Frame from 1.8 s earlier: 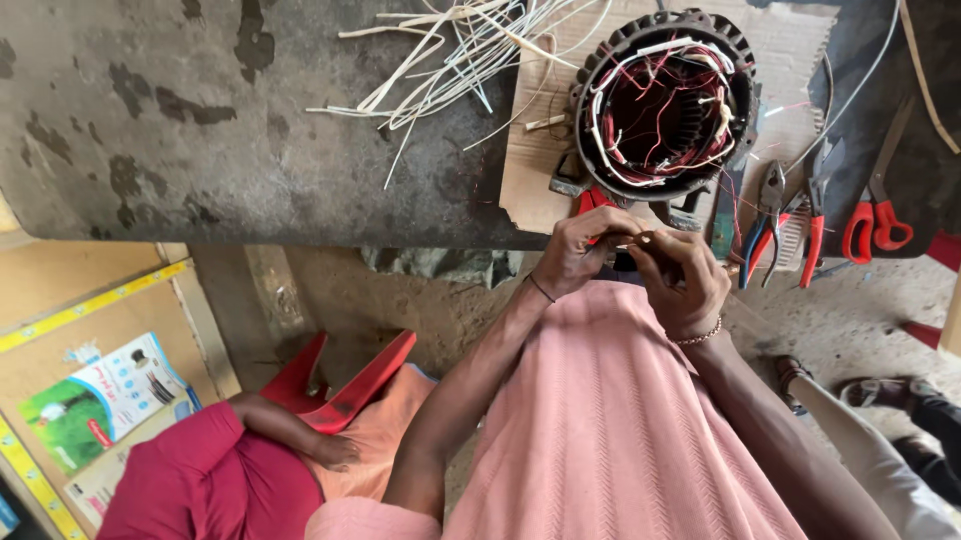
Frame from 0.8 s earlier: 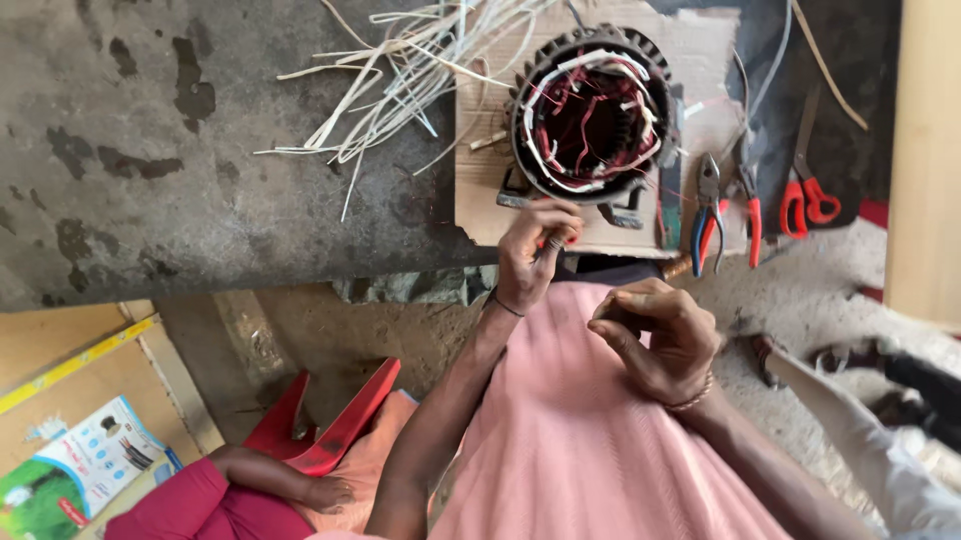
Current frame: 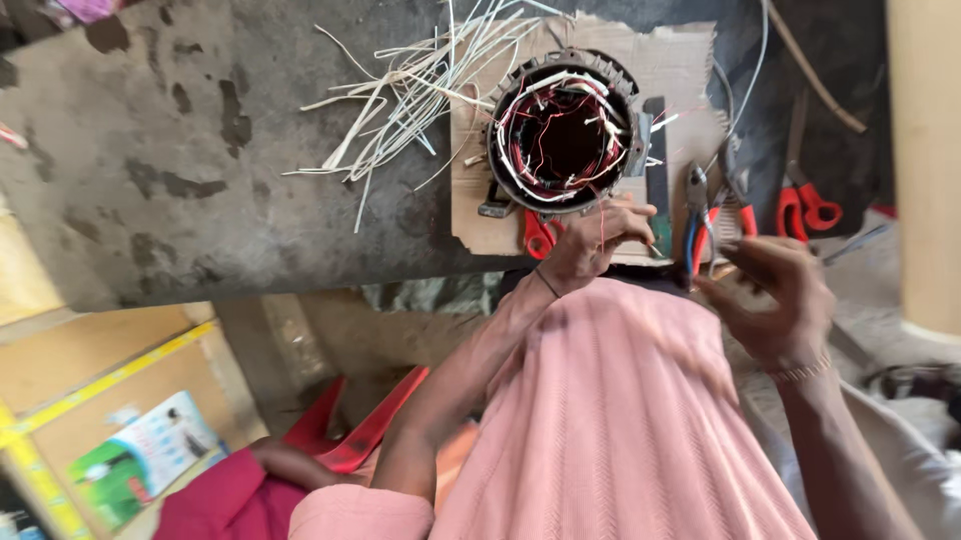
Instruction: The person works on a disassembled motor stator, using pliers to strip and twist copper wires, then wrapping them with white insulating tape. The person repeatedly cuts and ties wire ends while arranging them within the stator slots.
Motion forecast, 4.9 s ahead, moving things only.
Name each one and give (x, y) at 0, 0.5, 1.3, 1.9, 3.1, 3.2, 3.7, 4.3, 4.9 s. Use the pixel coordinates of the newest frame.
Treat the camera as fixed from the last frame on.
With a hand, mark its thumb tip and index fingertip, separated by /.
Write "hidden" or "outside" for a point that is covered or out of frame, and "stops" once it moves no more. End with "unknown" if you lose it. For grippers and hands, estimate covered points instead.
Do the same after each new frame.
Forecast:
long rusty scraping blade: hidden (787, 314) (774, 304) hidden hidden hidden (887, 258) (850, 259) (850, 280)
left hand: (626, 233)/(642, 237) (612, 231)/(626, 236) (623, 229)/(632, 229) (625, 227)/(631, 220) (636, 219)/(634, 209) (636, 222)/(636, 210) (630, 236)/(646, 234) stops
right hand: (698, 277)/(749, 240) (637, 317)/(656, 298) (633, 278)/(660, 240) (631, 249)/(660, 218) (643, 231)/(655, 204) (633, 235)/(645, 215) (685, 265)/(690, 229) (686, 319)/(677, 294) (680, 332)/(671, 309)

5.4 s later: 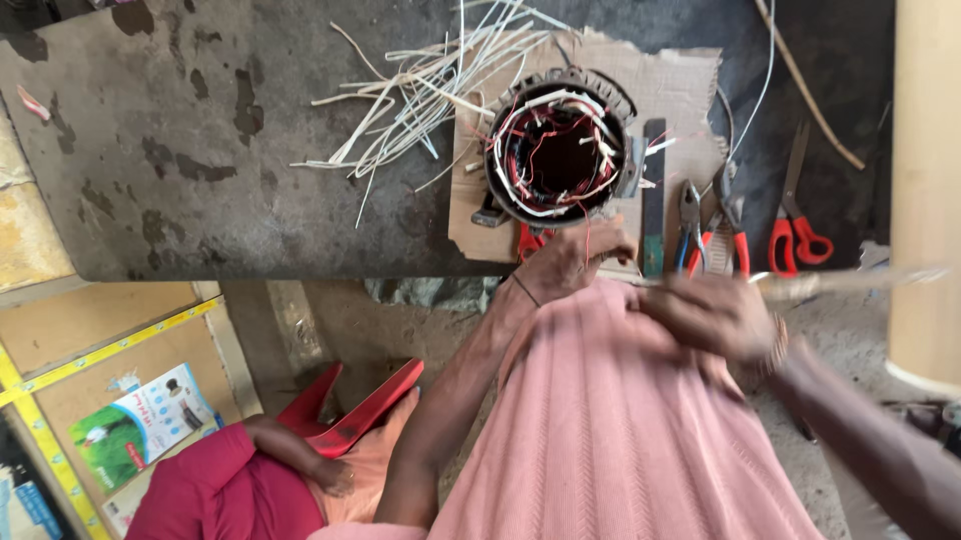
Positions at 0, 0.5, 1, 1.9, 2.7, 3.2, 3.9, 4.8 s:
long rusty scraping blade: (833, 282) (854, 303) (841, 250) (817, 152) stops
long white insulating sleeve: (767, 75) (767, 75) (773, 27) (631, 360) (570, 337) (557, 304) (529, 287) (531, 289)
left hand: (613, 252)/(628, 252) (625, 276)/(631, 267) (617, 327)/(627, 318) (593, 283)/(574, 243) (549, 235)/(542, 206) (568, 228)/(569, 212) (571, 240)/(581, 231) (554, 261)/(572, 240)
right hand: (642, 322)/(641, 302) (762, 182)/(768, 164) (741, 103)/(769, 86) (772, 347)/(790, 325) (608, 261)/(616, 256) (569, 235)/(576, 228) (583, 280)/(587, 274) (612, 286)/(619, 285)

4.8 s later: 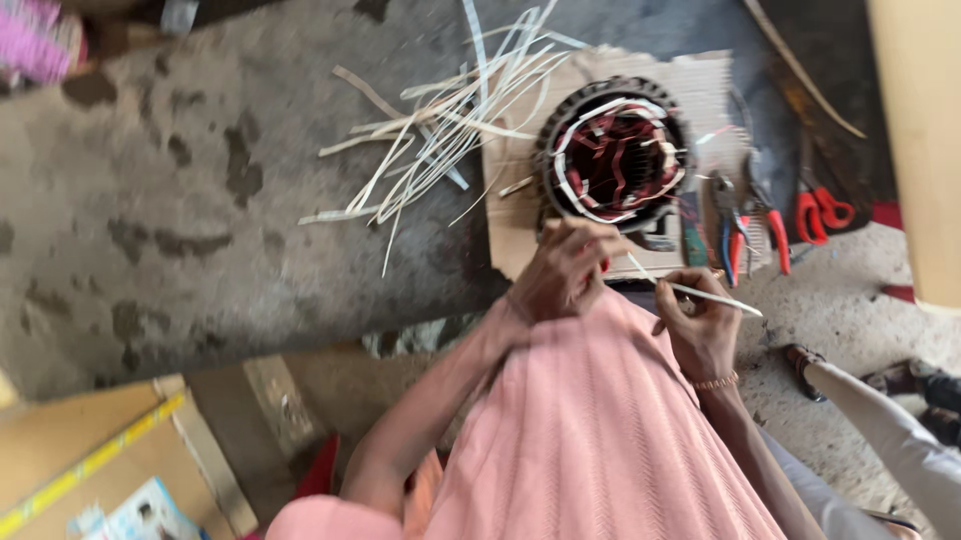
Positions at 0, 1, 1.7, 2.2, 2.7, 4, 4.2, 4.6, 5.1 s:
large red-handled scissors: (814, 192) (814, 192) (765, 231) (746, 229) (726, 235) (774, 202) stops
long white insulating sleeve: (679, 288) outside (831, 67) (831, 69) (803, 67) (797, 75) stops
left hand: (607, 270)/(627, 245) (816, 59)/(806, 64) (690, 158)/(685, 163) (685, 171)/(679, 173) (680, 177)/(671, 183) (722, 370)/(731, 352) (684, 362)/(692, 345) (616, 270)/(624, 233) (624, 281)/(632, 271)
right hand: (660, 285)/(664, 283) (790, 220)/(800, 206) (748, 255)/(742, 237) (732, 242)/(711, 222) (719, 251)/(701, 232) (672, 370)/(669, 346) (650, 366)/(651, 338) (658, 299)/(664, 289) (654, 290)/(655, 276)

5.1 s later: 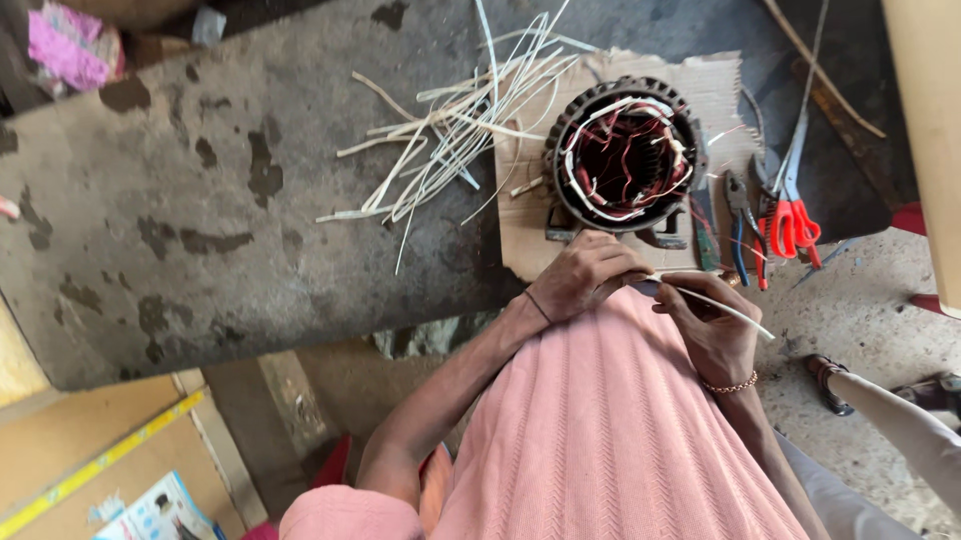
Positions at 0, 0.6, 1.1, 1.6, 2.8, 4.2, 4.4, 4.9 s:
short white sleeve piece: (718, 305) (727, 300) (701, 303) (664, 282) (656, 250) (626, 232) (616, 224) (634, 244)
left hand: (635, 281)/(643, 271) (643, 280)/(653, 268) (643, 280)/(654, 258) (585, 231)/(589, 208) (584, 217)/(590, 195) (601, 238)/(606, 225) (607, 229)/(606, 217) (612, 251)/(613, 236)
right hand: (665, 291)/(666, 276) (672, 285)/(675, 272) (656, 285)/(661, 272) (625, 263)/(627, 255) (629, 239)/(633, 235) (618, 245)/(624, 219) (609, 233)/(613, 216) (616, 235)/(614, 224)

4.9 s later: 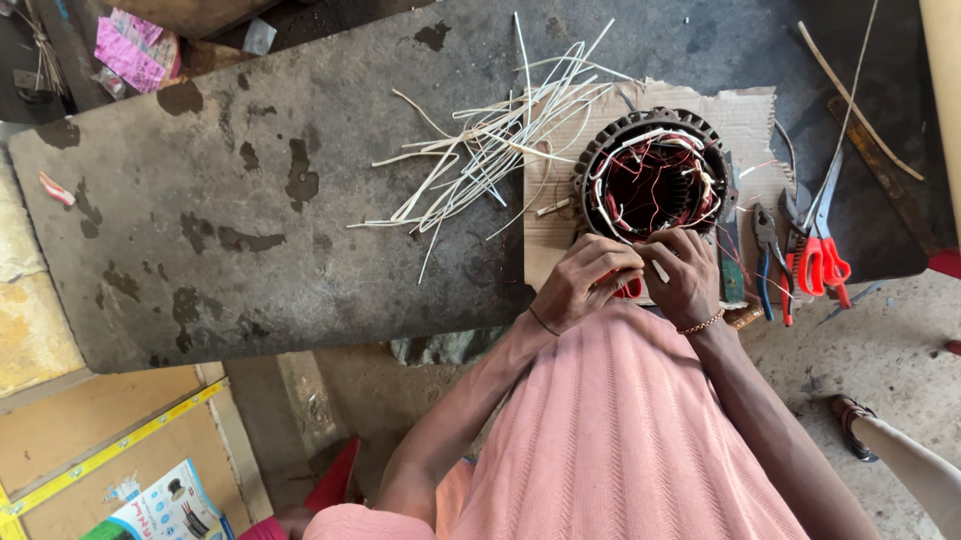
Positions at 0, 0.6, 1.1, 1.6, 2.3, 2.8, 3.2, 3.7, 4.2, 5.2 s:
large red-handled scissors: (820, 237) (820, 237) (820, 237) (820, 237) (820, 237) (820, 237) (820, 237) (820, 237) (820, 237) (790, 297)
short white sleeve piece: (658, 270) (625, 261) (629, 265) (645, 280) (669, 302) (661, 282) (656, 277) (668, 275) (791, 330) (804, 198)
left hand: (635, 276)/(637, 261) (627, 272)/(616, 261) (635, 285)/(620, 275) (627, 278)/(634, 269) (662, 303)/(663, 291) (652, 281)/(659, 271) (636, 259)/(648, 256) (650, 278)/(661, 268) (753, 349)/(780, 327) (800, 202)/(791, 195)
right hand: (639, 259)/(638, 248) (629, 267)/(630, 248) (638, 273)/(629, 250) (682, 279)/(682, 263) (669, 311)/(682, 306) (673, 293)/(684, 288) (674, 290)/(684, 290) (674, 278)/(685, 276) (815, 275)/(831, 272) (786, 324)/(764, 278)

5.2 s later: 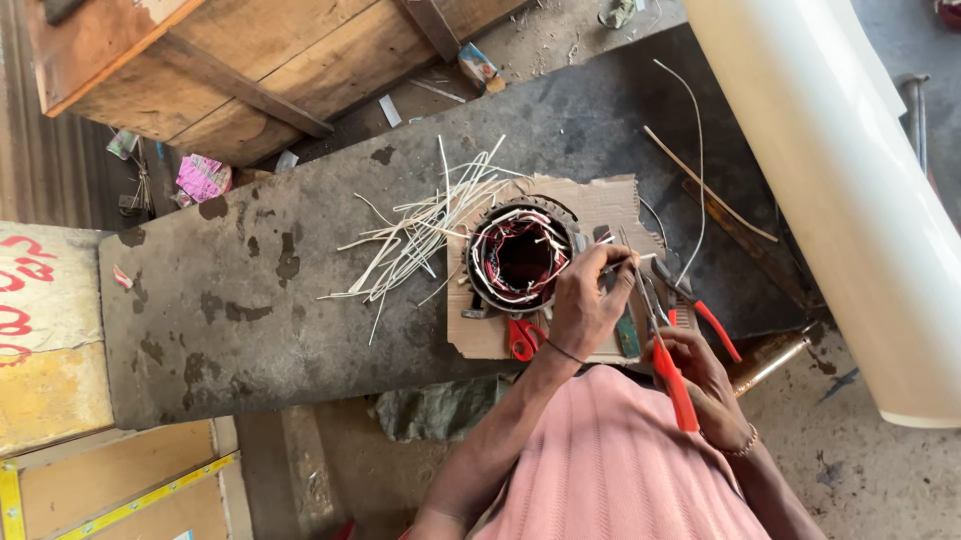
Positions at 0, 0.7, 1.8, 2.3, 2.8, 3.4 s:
large red-handled scissors: (664, 348) (667, 335) (663, 318) stops
short white sleeve piece: (638, 258) (637, 276) (561, 366) (590, 363) (621, 359) (616, 359)
left hand: (634, 261)/(631, 256) (638, 277)/(630, 276) (605, 416)/(606, 400) (578, 425)/(582, 397) (566, 337)/(575, 327) (567, 335)/(576, 324)
right hand: (671, 376)/(660, 335) (672, 364)/(669, 327) (598, 430)/(593, 397) (582, 409)/(578, 388) (586, 339)/(594, 330) (585, 343)/(588, 333)

